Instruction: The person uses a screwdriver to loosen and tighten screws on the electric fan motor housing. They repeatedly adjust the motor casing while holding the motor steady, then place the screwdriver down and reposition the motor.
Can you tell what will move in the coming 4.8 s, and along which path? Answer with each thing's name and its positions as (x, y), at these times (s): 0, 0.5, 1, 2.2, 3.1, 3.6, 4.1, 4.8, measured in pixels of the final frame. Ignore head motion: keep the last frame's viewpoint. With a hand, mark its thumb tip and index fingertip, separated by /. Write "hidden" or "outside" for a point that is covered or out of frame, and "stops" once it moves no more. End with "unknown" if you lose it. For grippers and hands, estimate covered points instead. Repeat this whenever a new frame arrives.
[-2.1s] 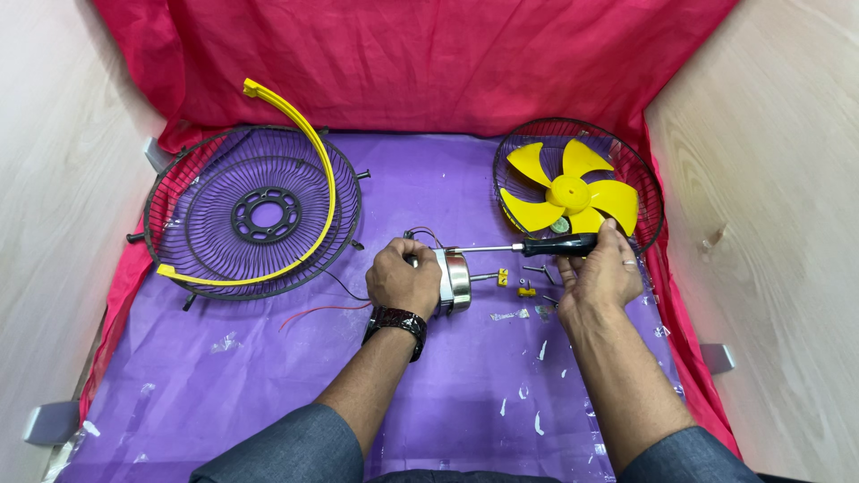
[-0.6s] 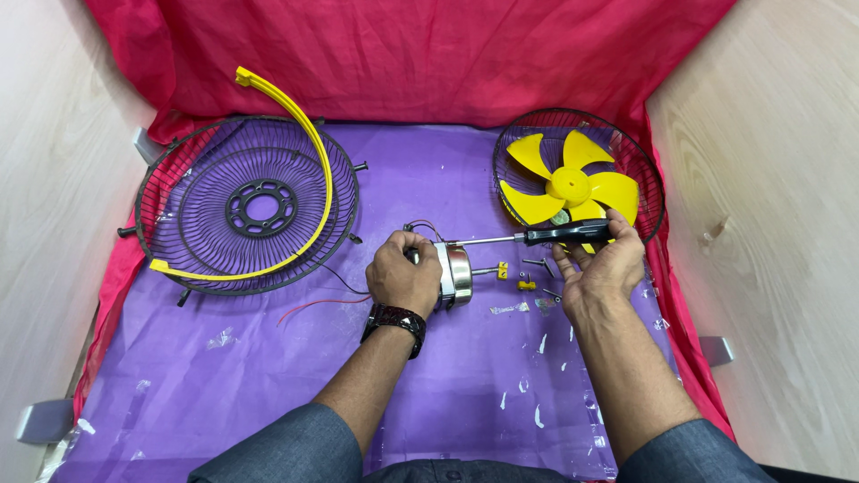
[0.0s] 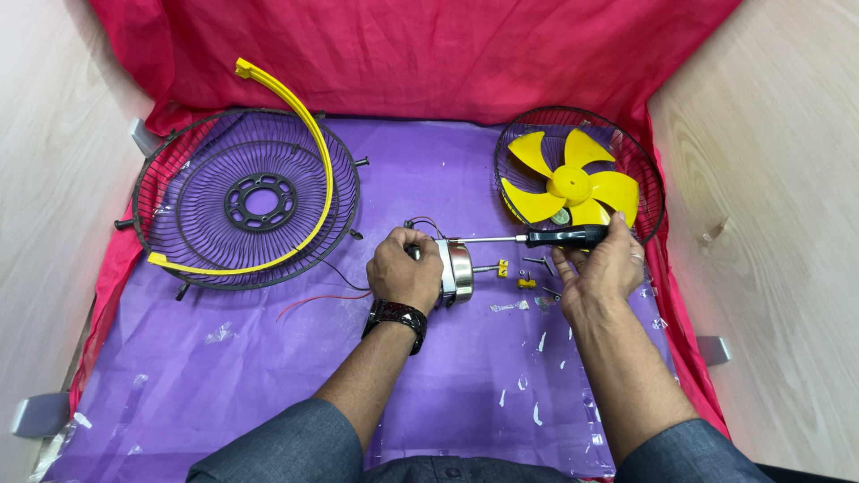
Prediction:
right hand: (622, 221)/(610, 227) (618, 218)/(607, 224) (615, 212)/(608, 215) (604, 214)/(603, 218) stops

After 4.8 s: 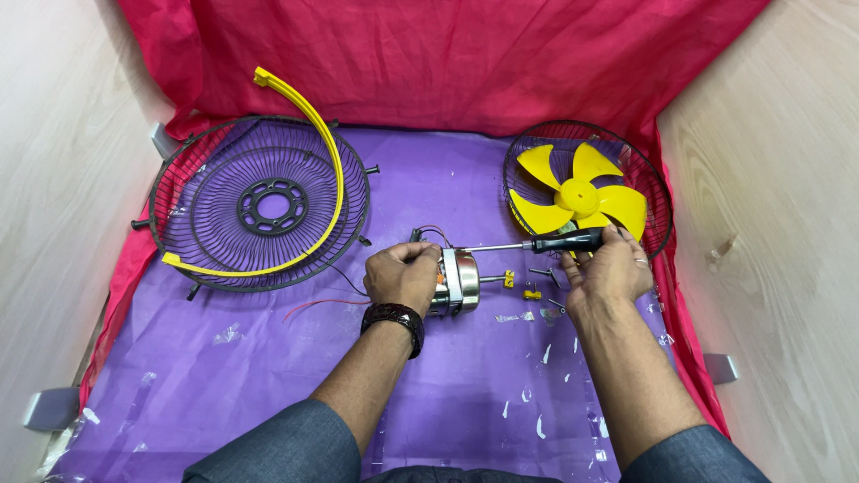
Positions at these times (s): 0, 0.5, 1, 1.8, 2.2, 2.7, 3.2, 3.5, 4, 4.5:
right hand: (613, 225)/(619, 226) (625, 231)/(620, 230) (626, 231)/(619, 234) (623, 231)/(617, 238) (623, 228)/(615, 229) (623, 227)/(617, 226) (628, 236)/(618, 239) (623, 237)/(619, 235) (619, 244)/(613, 241) (620, 235)/(616, 234)

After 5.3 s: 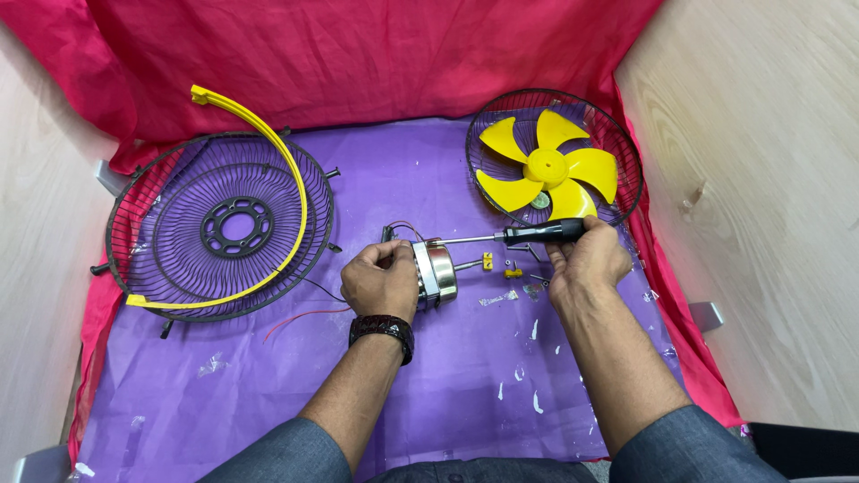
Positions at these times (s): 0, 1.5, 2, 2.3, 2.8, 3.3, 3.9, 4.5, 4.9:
right hand: (591, 215)/(584, 217) (584, 206)/(579, 207) (578, 201)/(583, 203) (580, 205)/(582, 209) (576, 201)/(577, 199) (578, 205)/(584, 208) (578, 216)/(577, 208) (574, 199)/(575, 198) (573, 198)/(574, 199)

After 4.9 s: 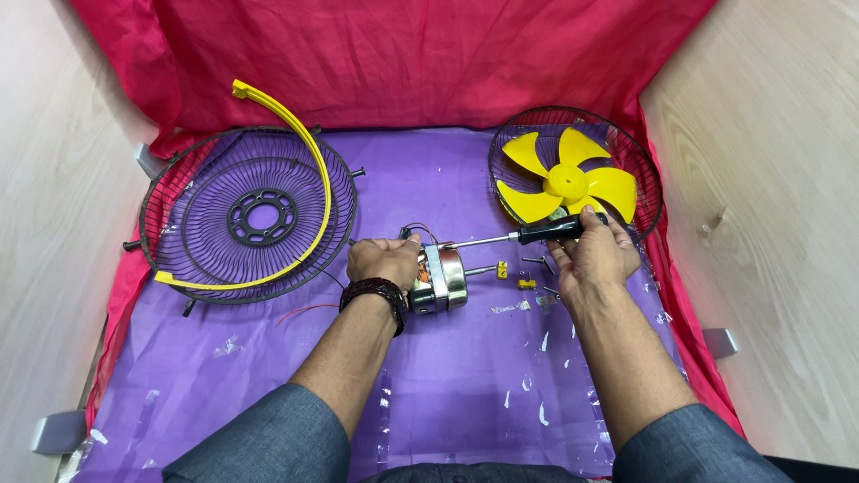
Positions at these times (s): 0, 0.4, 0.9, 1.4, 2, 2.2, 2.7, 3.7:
black-handled screwdriver: (522, 235) (546, 273) (497, 301) (503, 301) (509, 299) (508, 298) (509, 303) (513, 305)
left hand: (416, 240)/(412, 251) (416, 236)/(414, 254) (419, 233)/(414, 258) (383, 217)/(391, 238) (425, 246)/(415, 251) (426, 245)/(418, 251) (430, 239)/(423, 242) (436, 243)/(426, 247)
right hand: (592, 210)/(593, 211) (601, 185)/(597, 184) (431, 244)/(436, 219) (441, 245)/(451, 226) (451, 242)/(453, 225) (450, 242)/(453, 226) (458, 241)/(460, 248) (467, 240)/(475, 250)

